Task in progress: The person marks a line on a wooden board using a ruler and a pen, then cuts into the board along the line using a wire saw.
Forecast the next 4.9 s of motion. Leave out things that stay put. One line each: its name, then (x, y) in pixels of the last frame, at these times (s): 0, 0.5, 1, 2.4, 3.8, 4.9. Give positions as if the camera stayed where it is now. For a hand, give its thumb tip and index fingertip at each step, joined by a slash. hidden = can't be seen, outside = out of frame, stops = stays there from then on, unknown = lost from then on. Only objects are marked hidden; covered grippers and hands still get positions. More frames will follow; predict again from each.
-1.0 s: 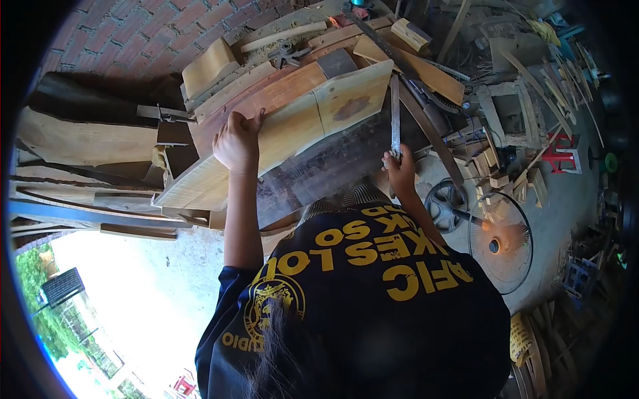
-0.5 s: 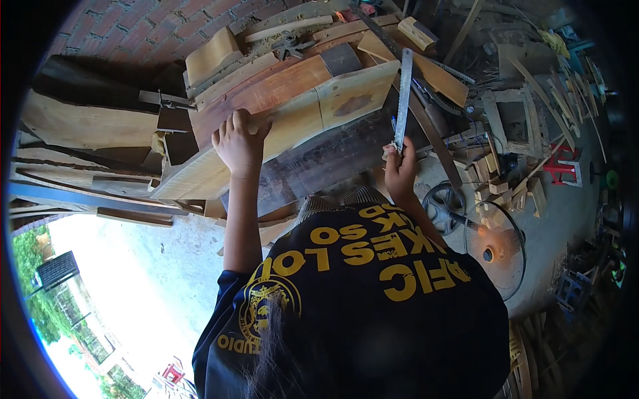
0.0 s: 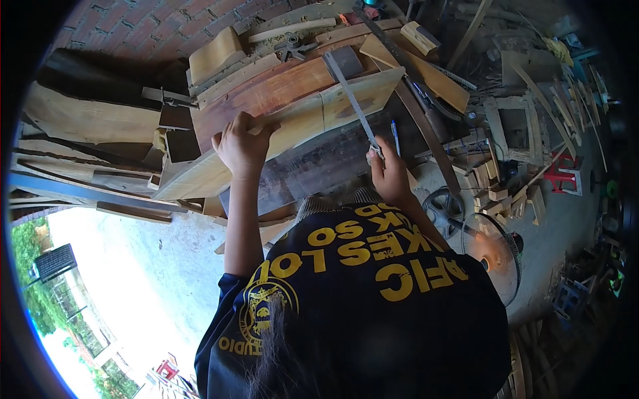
pale wooden board with dark knot: (284, 132) (288, 124) (288, 124) (288, 122) (308, 122) (303, 117)
thin metal hand saw blade: (353, 104) (353, 111) (353, 111) (356, 121) (355, 116) (355, 122)
left hand: (276, 125)/(253, 127) (286, 113)/(265, 111) (283, 118)/(265, 107) (308, 110)/(293, 90) (317, 118)/(303, 111) (316, 114)/(303, 106)
right hand: (373, 153)/(376, 138) (375, 157)/(377, 140) (379, 159)/(379, 142) (377, 163)/(377, 148) (370, 156)/(377, 146) (377, 167)/(380, 164)

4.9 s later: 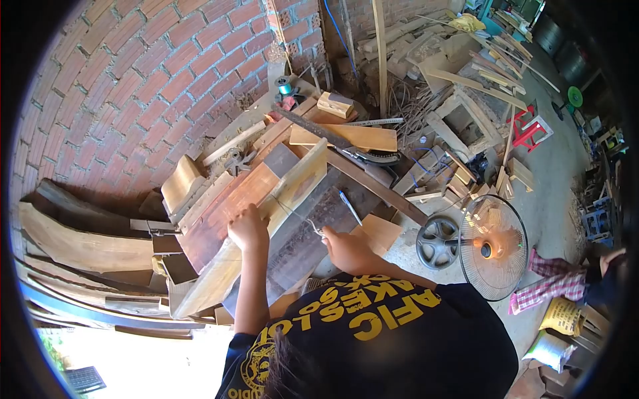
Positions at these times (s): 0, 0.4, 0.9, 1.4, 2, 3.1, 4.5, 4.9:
pale wooden board with dark knot: (258, 224) (255, 219) (251, 221) (249, 225) (243, 217) (247, 224) (264, 218) (260, 223)
thin metal hand saw blade: (296, 214) (282, 204) (285, 203) (292, 211) (293, 210) (298, 207) (353, 201) (344, 192)
left hand: (267, 219)/(253, 216) (263, 217)/(250, 213) (260, 213)/(247, 208) (254, 210)/(244, 208) (251, 208)/(232, 185) (265, 192)/(245, 191) (260, 194)/(246, 192) (273, 233)/(256, 220)
right hand: (327, 243)/(330, 238) (304, 225)/(309, 223) (308, 224)/(312, 221) (325, 241)/(329, 238) (329, 237)/(334, 235) (338, 238)/(343, 235) (371, 234)/(376, 234) (364, 226)/(368, 225)

